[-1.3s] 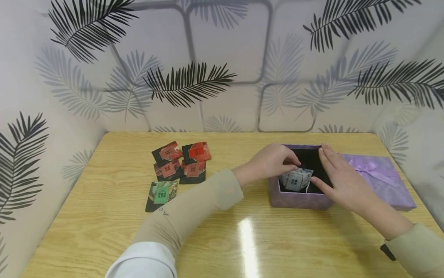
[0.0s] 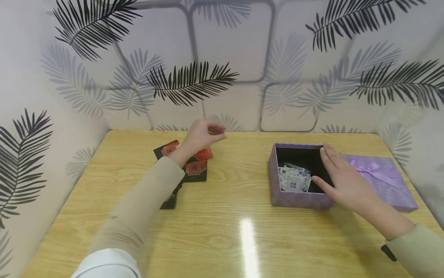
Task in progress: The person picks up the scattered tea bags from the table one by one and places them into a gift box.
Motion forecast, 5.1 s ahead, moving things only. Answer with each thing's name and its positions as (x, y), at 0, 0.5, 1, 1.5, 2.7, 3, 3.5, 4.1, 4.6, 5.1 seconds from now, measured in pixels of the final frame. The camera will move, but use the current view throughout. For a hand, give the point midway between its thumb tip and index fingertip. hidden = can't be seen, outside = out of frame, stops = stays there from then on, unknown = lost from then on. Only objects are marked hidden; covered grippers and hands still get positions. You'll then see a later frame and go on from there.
bright red and black tea bag: (203, 154) (203, 154) (203, 154) (202, 151) (198, 154) (196, 146) (202, 138) (236, 137) (272, 140) (298, 151)
left hand: (227, 133) (211, 136) (208, 141) (207, 145) (204, 139) (199, 135) (197, 130) (226, 127) (258, 130) (283, 140)

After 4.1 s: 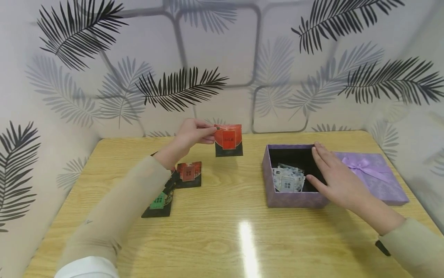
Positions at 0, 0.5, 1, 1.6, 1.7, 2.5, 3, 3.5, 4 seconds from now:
bright red and black tea bag: (228, 141) (264, 142) (289, 152) (291, 166) (291, 169) (284, 181) stops
left hand: (218, 130) (250, 132) (275, 141) (279, 154) (280, 156) (276, 155) (258, 145) (216, 143) (193, 148)

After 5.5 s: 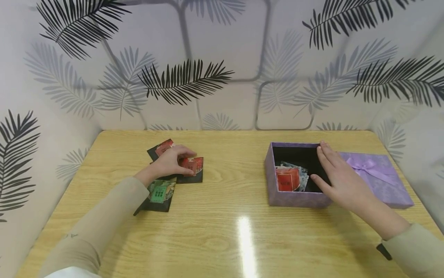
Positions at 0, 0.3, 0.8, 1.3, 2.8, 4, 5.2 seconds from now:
dark red and black tea bag: (191, 169) (192, 168) (191, 167) (194, 164) (260, 154) (293, 170) (288, 181)
left hand: (198, 161) (200, 163) (198, 159) (199, 152) (257, 138) (291, 157) (288, 161)

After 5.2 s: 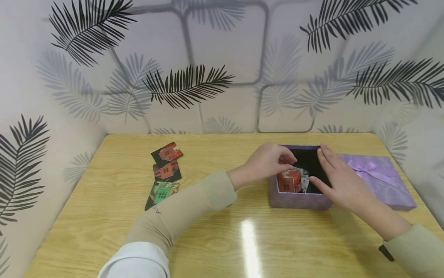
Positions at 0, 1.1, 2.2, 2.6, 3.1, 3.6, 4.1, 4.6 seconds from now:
left hand: (289, 162) (225, 139) (184, 138) (180, 140) (177, 143) (178, 147) stops

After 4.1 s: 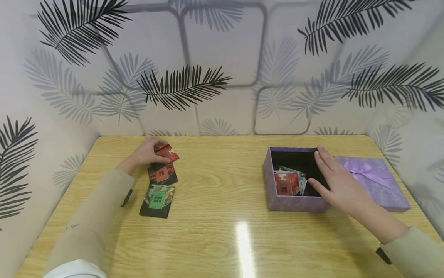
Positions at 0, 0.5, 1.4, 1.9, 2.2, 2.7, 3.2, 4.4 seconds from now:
dark red and black tea bag: (165, 155) (165, 157) (162, 161) (162, 161) (159, 159) (152, 153) (169, 149) (233, 146)
left hand: (174, 150) (175, 151) (174, 157) (174, 157) (172, 154) (160, 143) (173, 137) (232, 131)

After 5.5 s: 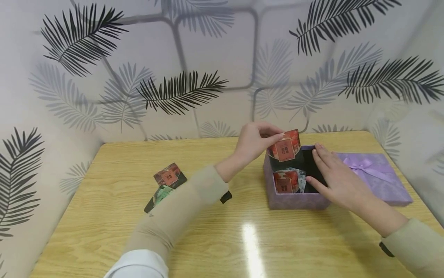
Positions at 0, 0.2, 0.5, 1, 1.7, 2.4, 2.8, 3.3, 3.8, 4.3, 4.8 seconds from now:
dark red and black tea bag: (285, 149) (287, 156) (290, 169) (291, 177) (286, 183) stops
left hand: (279, 135) (282, 142) (286, 155) (286, 164) (283, 163) (240, 154) (205, 157) (182, 168) (176, 178) (175, 186) (176, 190)

